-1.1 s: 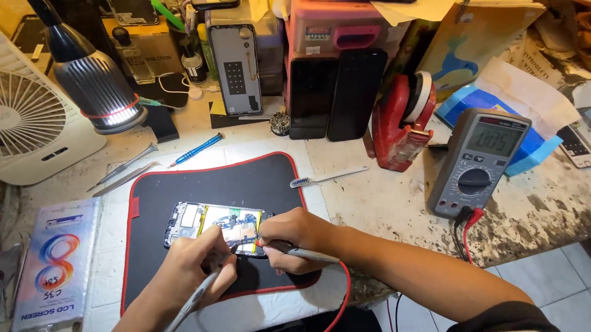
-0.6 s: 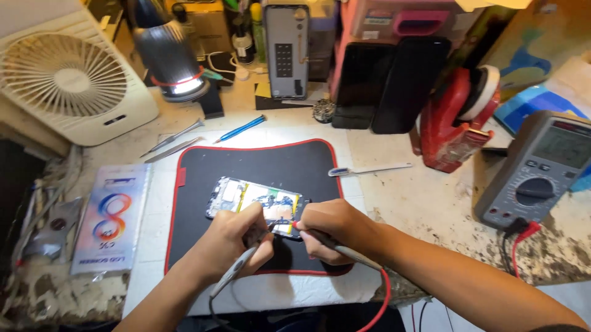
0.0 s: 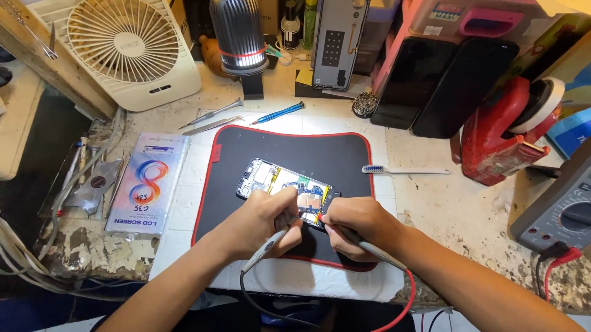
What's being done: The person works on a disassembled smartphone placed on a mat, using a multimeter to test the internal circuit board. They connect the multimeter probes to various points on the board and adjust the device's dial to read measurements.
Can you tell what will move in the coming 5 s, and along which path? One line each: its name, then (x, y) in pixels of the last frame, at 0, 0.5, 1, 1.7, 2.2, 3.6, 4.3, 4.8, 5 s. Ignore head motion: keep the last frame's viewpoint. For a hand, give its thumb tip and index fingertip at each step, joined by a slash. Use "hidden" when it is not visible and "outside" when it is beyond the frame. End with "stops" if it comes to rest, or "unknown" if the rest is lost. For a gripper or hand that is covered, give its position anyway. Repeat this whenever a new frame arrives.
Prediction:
grey multimeter probe with red lead: (368, 246) (369, 251) (367, 251) (360, 212) (345, 214) stops
grey multimeter probe with black lead: (268, 245) (261, 250) (264, 245) (248, 203) (257, 208) (265, 220) (268, 214) stops
left hand: (309, 231)/(295, 221) (293, 226)/(282, 220) (294, 225)/(282, 222) (276, 174)/(276, 174) (278, 202)/(275, 174) (283, 213)/(287, 185) (283, 202)/(293, 175) stops
right hand: (330, 225)/(337, 232) (336, 228)/(345, 233) (355, 234)/(353, 236) (335, 191)/(328, 185) (321, 214)/(325, 181) (321, 209)/(322, 180) (323, 208)/(321, 179) (323, 206)/(323, 176) (324, 203)/(322, 175)

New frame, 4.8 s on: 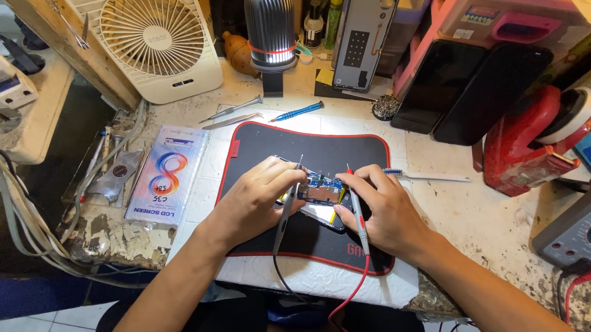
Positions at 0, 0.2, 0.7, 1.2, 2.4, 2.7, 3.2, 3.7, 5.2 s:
grey multimeter probe with red lead: (358, 216) (358, 215) (357, 214) (363, 217) (365, 245) (365, 246) (365, 240) (373, 231) (371, 232)
grey multimeter probe with black lead: (285, 214) (285, 215) (285, 215) (285, 215) (250, 232) (267, 236) stops
left hand: (300, 201)/(312, 177) (300, 201)/(312, 178) (298, 201)/(313, 176) (301, 203)/(313, 177) (294, 204)/(294, 191) (297, 223)/(291, 216) (300, 233)/(296, 224) (299, 231)/(302, 220) (283, 227)/(279, 221)
right hand: (339, 208)/(340, 178) (340, 205)/(339, 177) (340, 204)/(339, 175) (345, 200)/(341, 172) (334, 225)/(325, 213) (333, 227)/(324, 217) (331, 225)/(321, 214) (339, 217)/(330, 206) (340, 216)/(329, 208)

